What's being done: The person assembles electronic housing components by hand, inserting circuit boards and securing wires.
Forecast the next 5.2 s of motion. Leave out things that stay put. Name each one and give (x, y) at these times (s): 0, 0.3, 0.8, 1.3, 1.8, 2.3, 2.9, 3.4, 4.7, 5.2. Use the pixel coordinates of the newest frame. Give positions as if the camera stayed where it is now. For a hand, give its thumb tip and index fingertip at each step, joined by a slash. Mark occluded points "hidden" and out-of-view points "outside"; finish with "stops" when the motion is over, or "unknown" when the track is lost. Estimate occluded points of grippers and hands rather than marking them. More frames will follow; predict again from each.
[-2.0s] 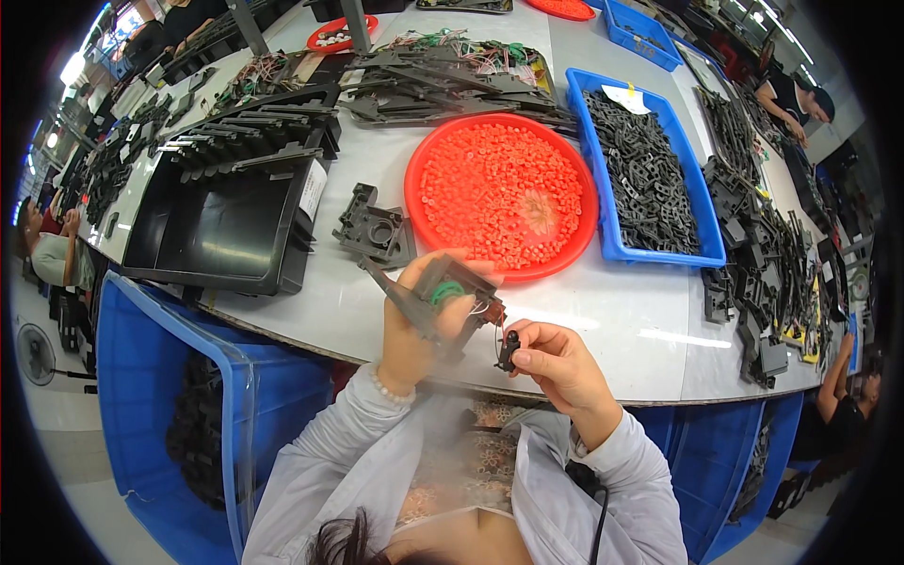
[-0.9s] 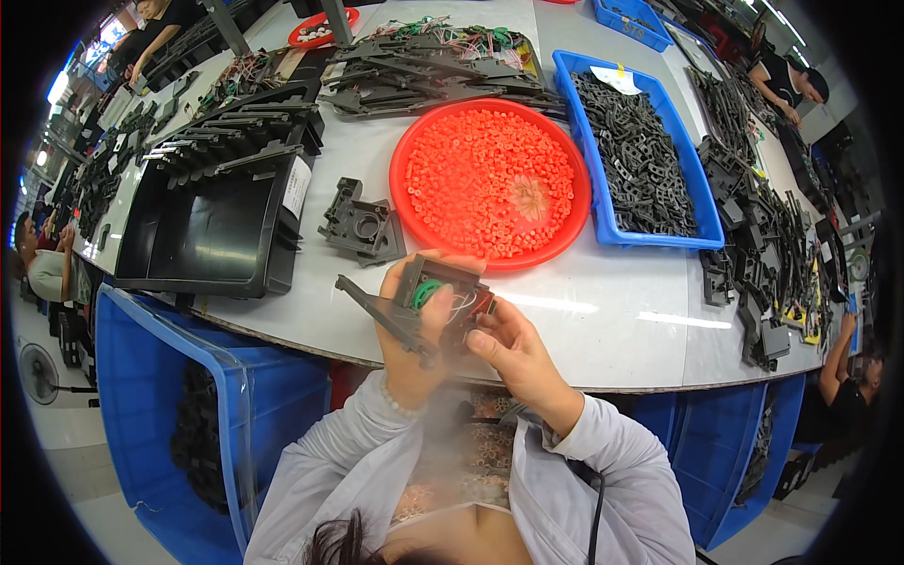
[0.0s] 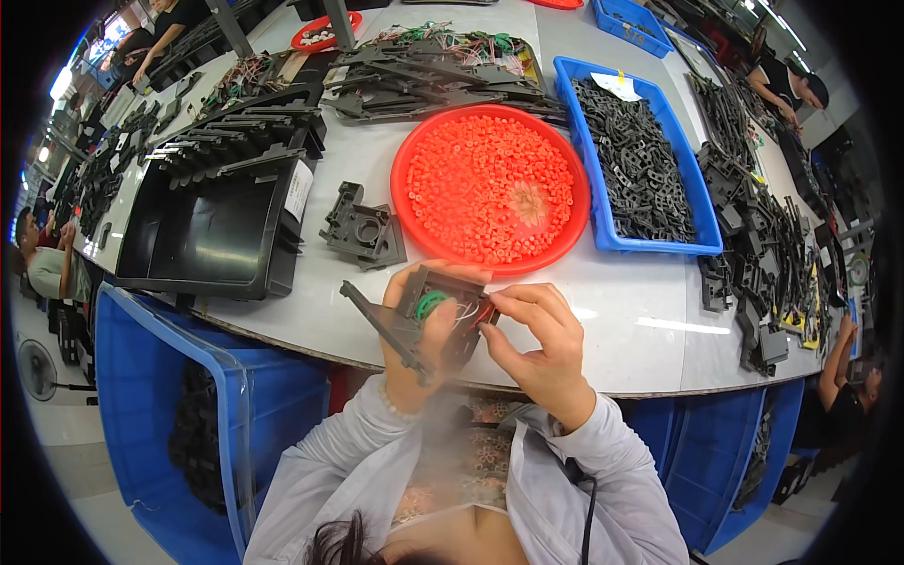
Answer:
dark gray housing with rail and green circuit board: (439, 312) (448, 307) (446, 304) (446, 301) (446, 295) (444, 294) (447, 295) (453, 302) (464, 310) (464, 309)
left hand: (450, 302)/(444, 265) (456, 295)/(447, 263) (396, 296)/(454, 255) (395, 285)/(472, 262) (452, 285)/(466, 264) (453, 288)/(459, 262) (457, 288)/(463, 261) (461, 289)/(465, 260) (425, 271)/(483, 268) (462, 288)/(477, 263)
right hand: (489, 329)/(497, 297) (495, 323)/(502, 292) (481, 339)/(468, 312) (483, 341)/(464, 319) (471, 328)/(477, 319) (473, 324)/(476, 316) (474, 325)/(471, 312) (478, 311)/(480, 297) (482, 313)/(479, 299) (485, 300)/(477, 290)

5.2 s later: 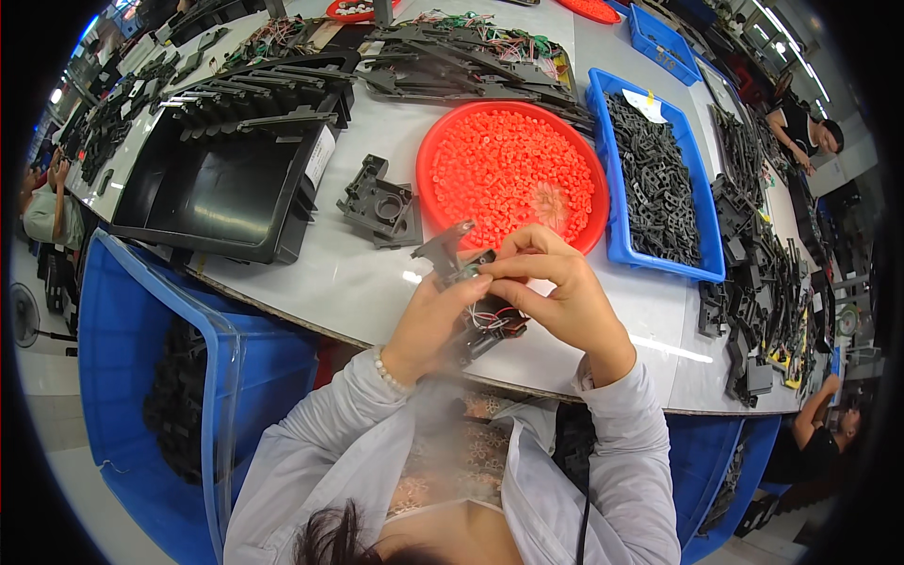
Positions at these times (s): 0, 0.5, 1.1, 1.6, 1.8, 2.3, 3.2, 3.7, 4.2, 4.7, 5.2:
dark gray housing with rail and green circuit board: (477, 299) (466, 280) (461, 293) (492, 295) (488, 294) (479, 307) (486, 310) (481, 306) (482, 304) (482, 298) (459, 291)
gray L-shaped cover: (712, 311) (712, 311) (712, 311) (706, 324) (690, 346) (601, 353) (589, 326) (579, 331) (519, 327) (517, 331) (500, 319)
left hand: (480, 279)/(495, 256) (476, 270)/(483, 242) (456, 262)/(475, 243) (475, 264)/(506, 253) (474, 269)/(501, 251) (476, 279)/(495, 259) (415, 260)/(501, 258) (407, 268)/(489, 256) (423, 284)/(493, 263) (429, 301)/(503, 264) (417, 304)/(492, 263)
right hand: (502, 293)/(496, 282) (491, 339)/(483, 310) (678, 313)/(684, 299) (699, 329)/(708, 331) (708, 341)/(705, 346) (655, 316)/(660, 308) (584, 332)/(600, 287) (574, 337)/(588, 282) (514, 355)/(515, 279) (509, 348)/(510, 282) (483, 376)/(536, 255)

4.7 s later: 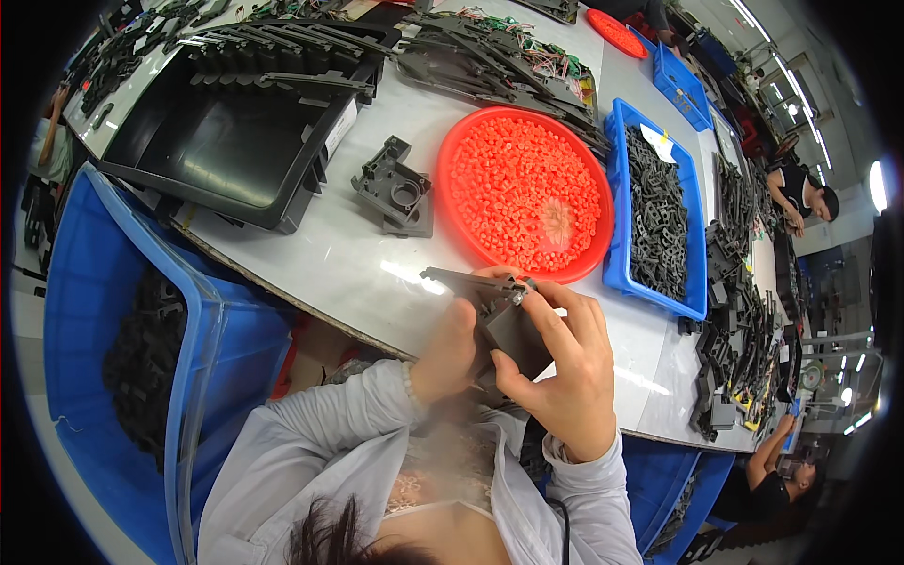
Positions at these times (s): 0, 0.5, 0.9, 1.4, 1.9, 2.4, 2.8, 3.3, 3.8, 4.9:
dark gray housing with rail and green circuit board: (492, 302) (472, 292) (465, 313) (466, 304) (458, 300) (475, 312) (466, 308) (468, 307) (464, 305) (460, 287)
gray L-shaped cover: (517, 339) (502, 325) (476, 313) (467, 305) (460, 300) (476, 312) (469, 306) (467, 309) (462, 306) (454, 286)
left hand: (445, 297)/(511, 271) (435, 298)/(503, 268) (394, 269)/(487, 256) (395, 261)/(501, 263) (389, 258)/(491, 255) (455, 274)/(495, 263) (454, 279)/(481, 247) (460, 290)/(478, 246) (456, 286)/(472, 245) (376, 246)/(478, 244)
right hand: (512, 355)/(527, 291) (483, 380)/(558, 269) (475, 387)/(546, 291) (474, 383)/(542, 290) (470, 379)/(539, 285) (474, 377)/(531, 292) (488, 361)/(529, 285) (513, 319)/(490, 297) (523, 304)/(490, 298) (453, 364)/(533, 274)

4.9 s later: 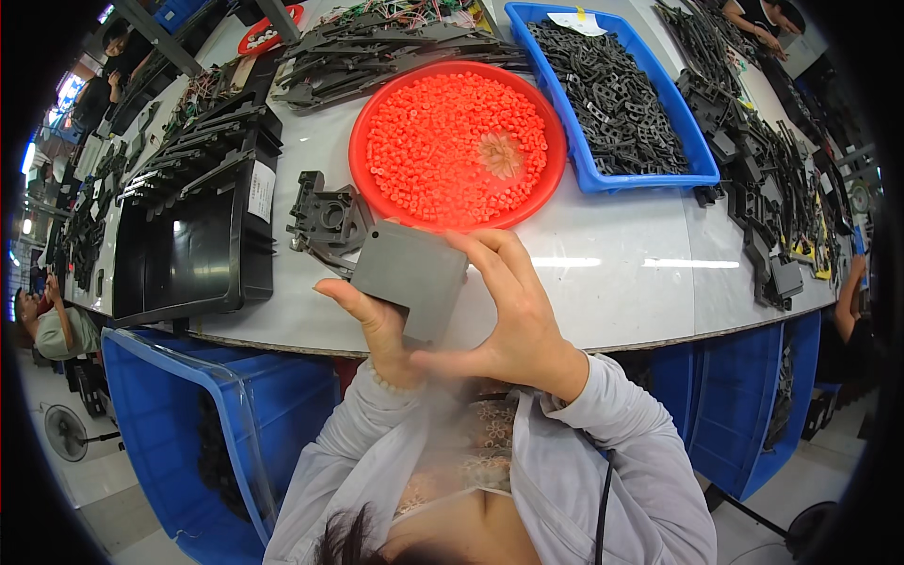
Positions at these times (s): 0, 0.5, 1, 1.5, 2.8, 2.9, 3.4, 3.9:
dark gray housing with rail and green circuit board: (397, 280) (394, 280) (416, 284) (435, 264) (533, 9) outside (229, 199) (242, 193)
gray L-shaped cover: (411, 275) (409, 276) (430, 280) (451, 268) (509, 41) outside (224, 218) (238, 208)
left hand: (307, 283)/(407, 228) (355, 263)/(390, 218) (379, 267)/(409, 218) (444, 265)/(427, 210) (553, 103)/(504, 41) (370, 34)/outside (227, 216)/(201, 208) (233, 223)/(222, 206)
right hand: (427, 354)/(458, 232) (427, 350)/(454, 232) (453, 265)/(451, 233) (472, 281)/(455, 227) (603, 171)/(591, 114) (591, 188)/(596, 124) (589, 207)/(597, 159) (575, 223)/(573, 185)

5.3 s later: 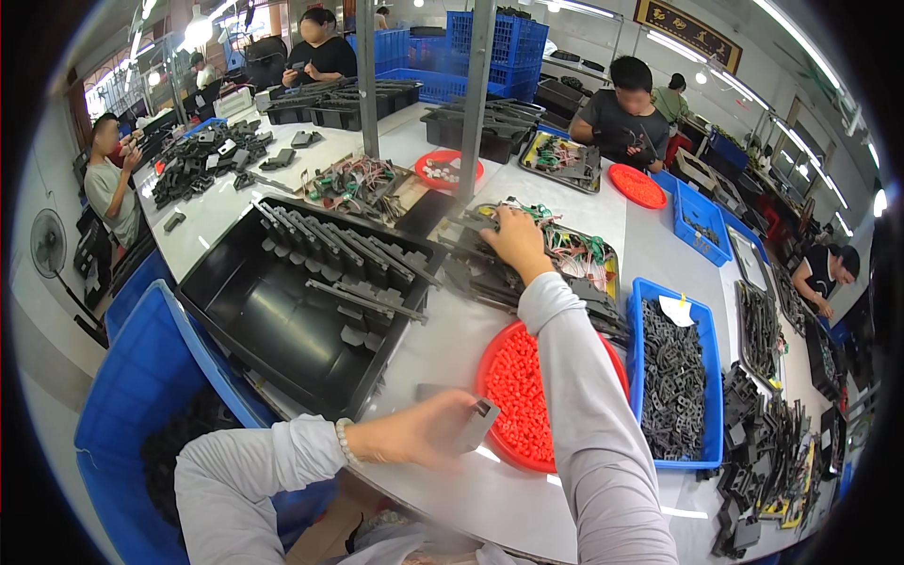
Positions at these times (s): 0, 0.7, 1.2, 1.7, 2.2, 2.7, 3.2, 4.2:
dark gray open housing with round hole: (469, 424) (476, 421) (594, 322) (568, 453) (522, 490) (518, 498) (526, 503) (497, 494)
long dark gray rail with wires: (494, 219) (563, 157) (726, 327) (609, 463) (559, 479) (575, 489) (556, 501) (506, 461)
left hand: (455, 468)/(479, 408) (459, 412)/(477, 393) (590, 339)/(589, 268) (572, 465)/(580, 408) (514, 444)/(569, 469) (515, 519)/(551, 461) (531, 535)/(557, 459) (508, 510)/(528, 454)
right hand: (490, 232)/(500, 215) (578, 168)/(572, 159) (747, 363)/(720, 342) (623, 482)/(611, 476) (586, 486)/(579, 475) (592, 503)/(588, 494) (568, 519)/(580, 510) (641, 463)/(627, 452)

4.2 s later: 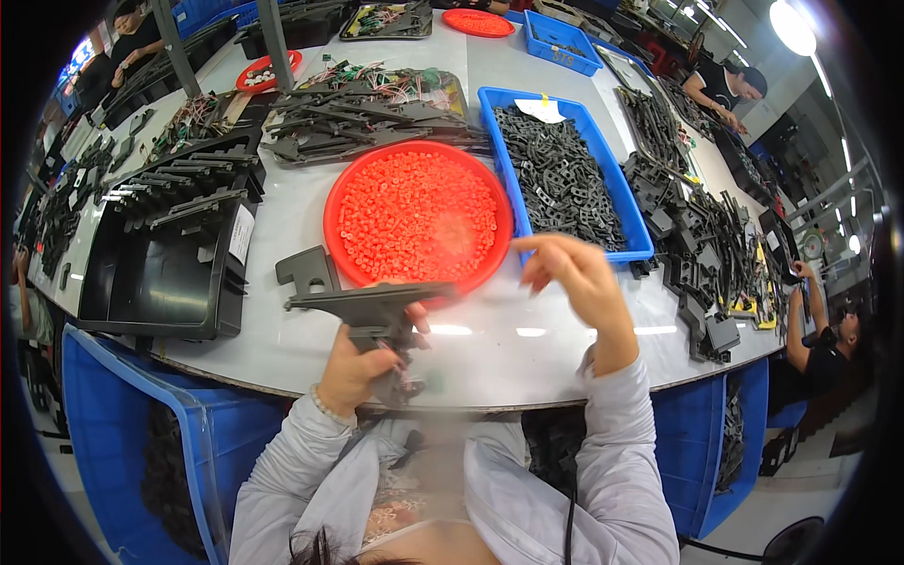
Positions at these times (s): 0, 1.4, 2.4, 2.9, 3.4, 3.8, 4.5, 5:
long dark gray rail with wires: (371, 301) (341, 309) (348, 304) stops
small black plastic clip: hidden (555, 207) (451, 242) stops
left hand: (395, 359)/(401, 287) (356, 351)/(397, 306) (356, 344)/(401, 308) stops
right hand: (541, 256)/(518, 249) (557, 216)/(554, 207) (464, 229)/(466, 225) (452, 238)/(445, 230) (458, 245)/(446, 236) (454, 243)/(451, 236) stops

